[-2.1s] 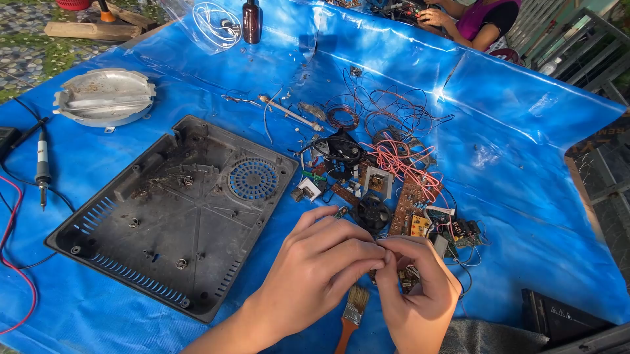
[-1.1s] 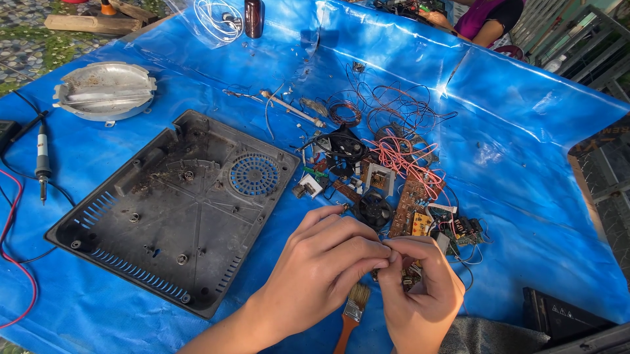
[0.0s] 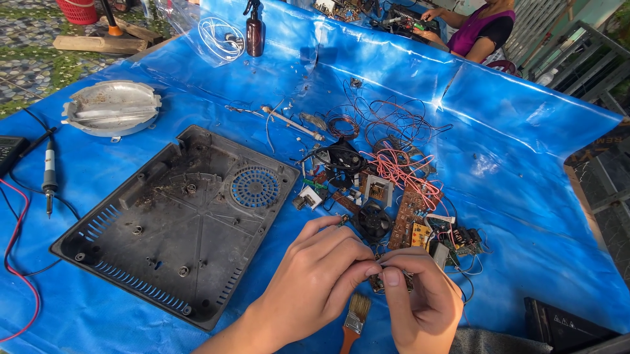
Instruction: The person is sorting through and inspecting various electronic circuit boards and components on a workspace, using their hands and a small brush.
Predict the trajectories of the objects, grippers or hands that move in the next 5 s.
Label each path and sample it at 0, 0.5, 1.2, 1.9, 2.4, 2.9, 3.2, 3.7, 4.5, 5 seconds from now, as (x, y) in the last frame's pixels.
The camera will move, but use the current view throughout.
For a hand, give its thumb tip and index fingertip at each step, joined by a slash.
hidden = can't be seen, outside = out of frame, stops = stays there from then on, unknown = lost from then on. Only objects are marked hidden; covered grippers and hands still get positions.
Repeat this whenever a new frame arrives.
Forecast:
small black tube piece: (379, 261) (379, 258) (366, 257) (373, 271) (381, 274) (383, 279) (384, 282) (385, 287) (315, 254) (327, 261)
left hand: (373, 266)/(368, 269) (372, 266)/(369, 257) (372, 266)/(367, 258) (372, 277)/(370, 265) (387, 282)/(379, 272) (399, 296)/(400, 291) (403, 309)/(413, 260) (304, 242)/(369, 207) (236, 222)/(303, 172) (242, 228)/(321, 168)
right hand: (386, 272)/(385, 270) (392, 271)/(386, 269) (426, 276)/(411, 285) (431, 274)/(417, 284) (488, 306)/(455, 259) (477, 314)/(420, 219) (480, 306)/(422, 220) (501, 314)/(436, 206) (315, 282)/(323, 243) (330, 272)/(338, 247)

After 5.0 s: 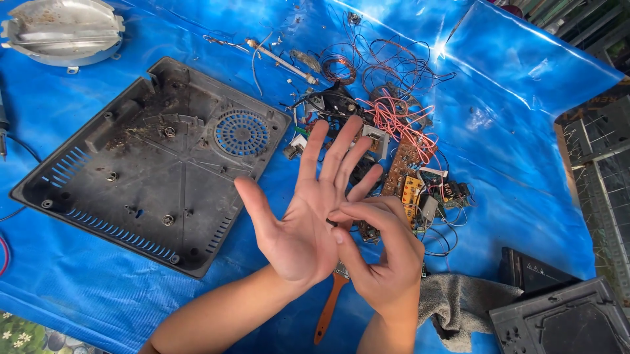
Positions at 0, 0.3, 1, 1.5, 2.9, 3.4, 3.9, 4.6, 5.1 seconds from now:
small black tube piece: (332, 223) (332, 235) (412, 245) (383, 270) (378, 267) (390, 232) (421, 212) (394, 184) hidden
left hand: (236, 185)/(327, 119) (225, 220)/(360, 127) (325, 198)/(365, 190) (358, 259)/(353, 258) (353, 256)/(345, 263) (253, 202)/(369, 196) (225, 169)/(365, 143) (231, 135)/(260, 191) (320, 157)/(275, 80)
right hand: (332, 234)/(344, 208) (327, 243)/(342, 227) (428, 253)/(419, 236) (384, 278)/(386, 256) (377, 264)/(391, 261) (385, 236)/(400, 232) (417, 219)/(431, 216) (398, 188)/(391, 184) (388, 177)/(431, 158)

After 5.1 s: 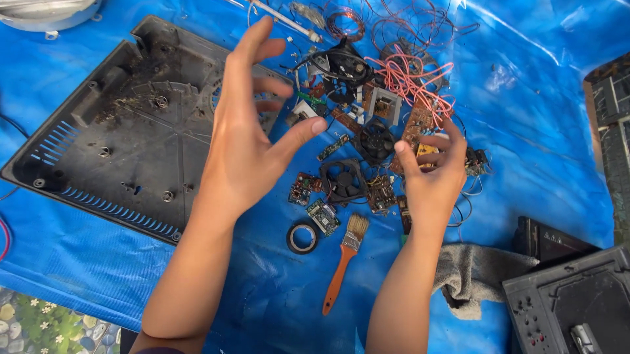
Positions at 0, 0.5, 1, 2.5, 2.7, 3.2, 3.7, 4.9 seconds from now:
small grey transformer: (293, 119) (342, 125) (379, 129) (290, 315) (276, 330) (325, 284) (308, 271) (288, 221)
orange-handled paintbrush: (345, 262) (345, 262) (345, 262) (345, 262) (345, 262) (345, 262) (345, 262) (359, 226)
left hand: (322, 124)/(264, 26) (302, 142)/(293, 111) (366, 133)/(351, 109) outside outside outside (322, 268)/(333, 231) (295, 221)/(298, 201)
right hand: (397, 144)/(446, 121) (414, 137)/(417, 124) (375, 147)/(382, 127) (286, 279)/(285, 245) (278, 311)/(272, 282) (337, 253)/(342, 240) (313, 253)/(336, 236) (360, 249)/(366, 233)

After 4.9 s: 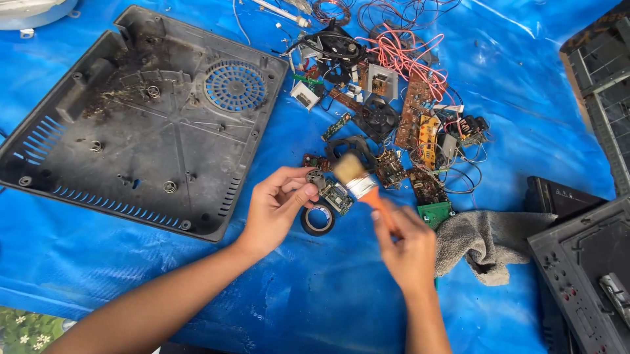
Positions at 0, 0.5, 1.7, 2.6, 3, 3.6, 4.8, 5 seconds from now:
small grey transformer: (316, 180) (311, 180) (346, 218) (348, 219) (349, 221) (346, 227) stops
orange-handled paintbrush: (372, 198) (380, 212) (386, 216) stops
left hand: (314, 193)/(314, 174) (305, 185)/(313, 165) (344, 226)/(350, 210) (348, 228)/(344, 219) (348, 230)/(340, 224) (347, 237)/(339, 227) (347, 243)/(341, 231) (346, 242)/(340, 229)
right hand: (378, 215)/(382, 199) (389, 228)/(395, 223) (353, 225)/(352, 208) (353, 225)/(353, 217) (358, 225)/(355, 219) (349, 235)/(349, 223) (353, 239)/(352, 227) (348, 241)/(351, 227)

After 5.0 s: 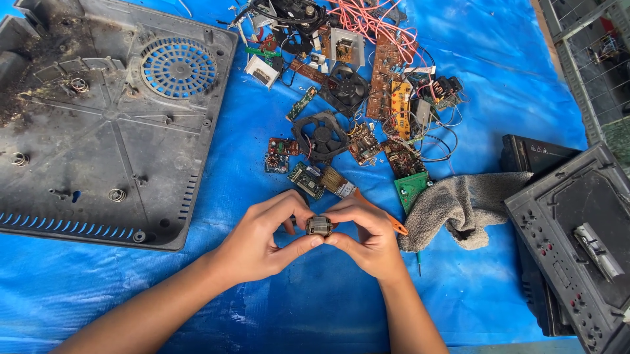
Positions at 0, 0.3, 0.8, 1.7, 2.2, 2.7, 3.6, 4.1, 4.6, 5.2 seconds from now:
small grey transformer: (318, 226) (319, 224) (322, 227) (313, 222) (317, 220) (318, 216) (312, 205) (310, 204) (312, 209) (307, 190)
grey cloth rag: (456, 207) (456, 207) (456, 207) (456, 207) (456, 207) (456, 207) (464, 199) (456, 188) stops
large green circuit board: (411, 190) (411, 190) (411, 190) (411, 190) (411, 190) (411, 190) (411, 190) (417, 204) (460, 202) (428, 211)
left hand: (318, 240)/(311, 227) (317, 237)/(311, 226) (319, 237)/(308, 235) (312, 233)/(300, 227) (316, 232)/(303, 230) (312, 222)/(317, 203) (309, 220)/(309, 192) (308, 220)/(307, 191) (307, 226)/(310, 197) (303, 204)/(300, 180)
right hand: (322, 237)/(324, 221) (320, 235)/(322, 219) (323, 233)/(327, 228) (314, 229)/(317, 216) (321, 224)/(322, 224) (330, 217)/(327, 223) (479, 197)/(479, 191) (421, 198)/(435, 184) (475, 210)/(479, 164) (460, 207)/(427, 165)

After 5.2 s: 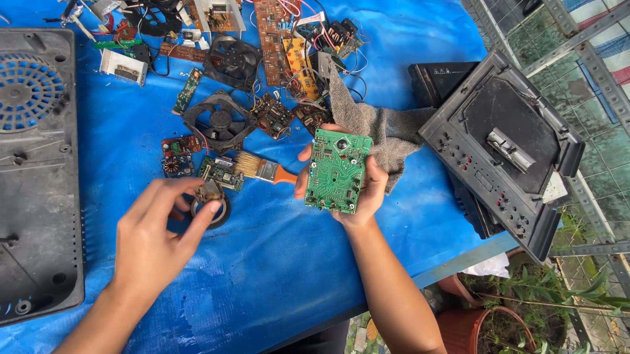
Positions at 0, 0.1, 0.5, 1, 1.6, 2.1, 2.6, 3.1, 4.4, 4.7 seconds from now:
small grey transformer: (209, 191) (202, 188) (176, 191) (139, 195) stops
large green circuit board: (338, 171) (336, 173) (315, 162) (232, 197) (228, 198) (223, 203) (223, 203) (221, 204) (215, 202) (222, 203)
left hand: (213, 206)/(197, 182) (206, 199)/(191, 175) (224, 209)/(208, 183) (240, 227)/(233, 213) (234, 232)/(234, 222) (236, 236)/(236, 229) (238, 232)/(238, 226) (223, 232)/(218, 214) (195, 202)/(194, 200) (204, 205)/(193, 210)
right hand: (370, 155)/(327, 123) (368, 156)/(325, 125) (352, 153)/(324, 112) (294, 185)/(275, 145) (282, 187)/(268, 146) (278, 191)/(263, 145) (278, 192)/(261, 147) (279, 211)/(288, 137) (264, 193)/(252, 166) (271, 193)/(259, 170)

